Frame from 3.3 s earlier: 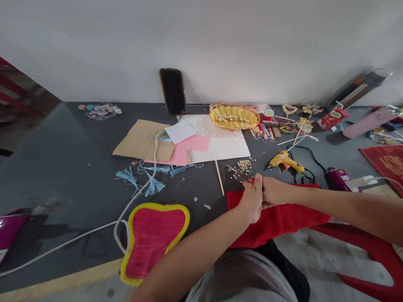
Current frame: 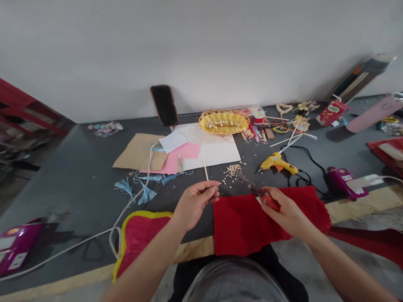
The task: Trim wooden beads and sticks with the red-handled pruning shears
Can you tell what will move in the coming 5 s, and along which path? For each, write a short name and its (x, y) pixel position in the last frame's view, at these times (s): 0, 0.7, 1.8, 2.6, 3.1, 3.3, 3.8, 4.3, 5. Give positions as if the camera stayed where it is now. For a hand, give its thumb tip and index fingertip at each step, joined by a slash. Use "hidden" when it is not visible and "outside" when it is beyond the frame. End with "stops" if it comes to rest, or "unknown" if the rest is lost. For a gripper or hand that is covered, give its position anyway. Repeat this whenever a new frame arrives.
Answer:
red-handled pruning shears: (259, 193) (251, 195) (241, 195) (245, 199) (240, 196) (240, 197) (239, 197) (240, 199) (245, 198)
right hand: (262, 202)/(264, 202) (255, 211)/(250, 201) (257, 205)/(248, 203) (254, 209)/(247, 206) (259, 207)/(248, 204) (257, 207)/(248, 204) (257, 208)/(248, 204) (254, 210)/(247, 207) (249, 215)/(240, 201)

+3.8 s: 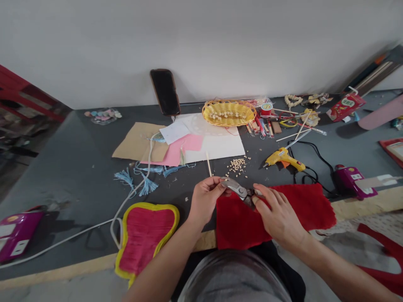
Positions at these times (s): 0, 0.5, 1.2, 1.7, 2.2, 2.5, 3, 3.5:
right hand: (262, 204)/(252, 200) (258, 206)/(250, 202) (253, 212)/(245, 197) (252, 216)/(243, 200) (252, 217)/(243, 197) stops

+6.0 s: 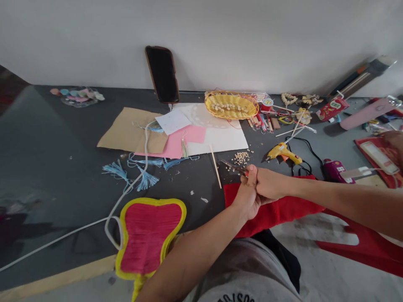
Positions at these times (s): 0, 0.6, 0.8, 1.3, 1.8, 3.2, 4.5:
red-handled pruning shears: (242, 172) (241, 169) (246, 172) (258, 179) (257, 179) (263, 177) (260, 185)
left hand: (255, 163)/(261, 172) (258, 172)/(256, 171) (259, 180)/(256, 174) (263, 182)/(262, 182) (240, 164)/(236, 163) (238, 158)/(234, 157) (237, 165)/(232, 165)
right hand: (254, 188)/(245, 188) (257, 187)/(243, 167) (263, 186)/(249, 165) (262, 190)/(257, 177) (263, 194)/(255, 186) (267, 195)/(267, 191) (267, 200)/(266, 200)

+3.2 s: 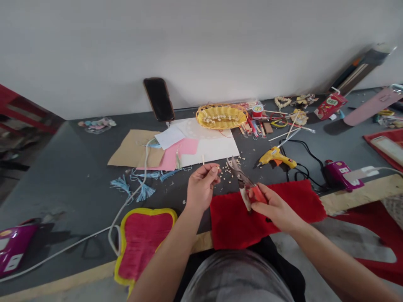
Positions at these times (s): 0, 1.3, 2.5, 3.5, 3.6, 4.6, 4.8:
red-handled pruning shears: (247, 185) (246, 192) (244, 190) (243, 170) (239, 171) (267, 172) (269, 171)
small wooden bead: (218, 168) (217, 174) (220, 177) (209, 167) (207, 166) (218, 174) (197, 162)
left hand: (219, 167)/(218, 166) (217, 174)/(215, 174) (223, 177)/(221, 179) (209, 169)/(208, 166) (208, 168)/(207, 165) (216, 174)/(216, 173) (198, 166)/(196, 163)
right hand: (251, 203)/(251, 199) (253, 208)/(250, 209) (256, 202)/(248, 200) (245, 187)/(244, 181) (241, 188)/(240, 183) (267, 189)/(266, 183) (269, 189)/(268, 182)

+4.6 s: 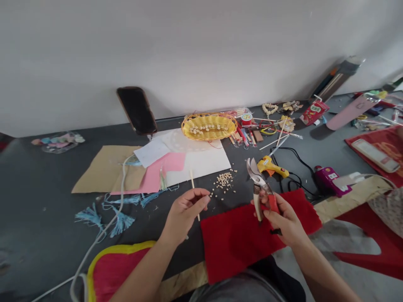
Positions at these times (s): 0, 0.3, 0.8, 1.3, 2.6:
red-handled pruning shears: (262, 188) (265, 187) (256, 197) (272, 162) (290, 136)
small wooden bead: (210, 195) (184, 183) hidden hidden hidden
left hand: (207, 196)/(207, 193) (186, 188)/(184, 184) (99, 190)/(98, 179) unknown
right hand: (264, 208)/(262, 199) (266, 207)/(264, 198) (258, 213)/(254, 203) (274, 176)/(272, 174) (283, 137)/(285, 133)

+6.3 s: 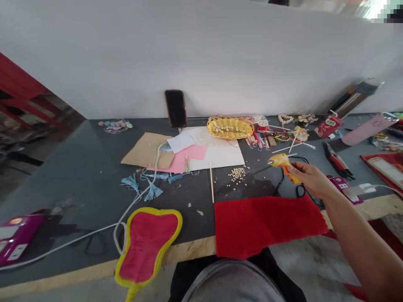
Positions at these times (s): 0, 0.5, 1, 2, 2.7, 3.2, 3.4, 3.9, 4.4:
yellow hot glue gun: (283, 164) (322, 140) (256, 182) (255, 171) (249, 174) stops
small wooden bead: hidden hidden hidden (224, 175) (218, 170) stops
right hand: (287, 167)/(283, 169) (316, 152)/(318, 146) (267, 189)/(259, 185) (256, 179)/(252, 171) (252, 179)/(248, 165) (251, 179)/(247, 168) stops

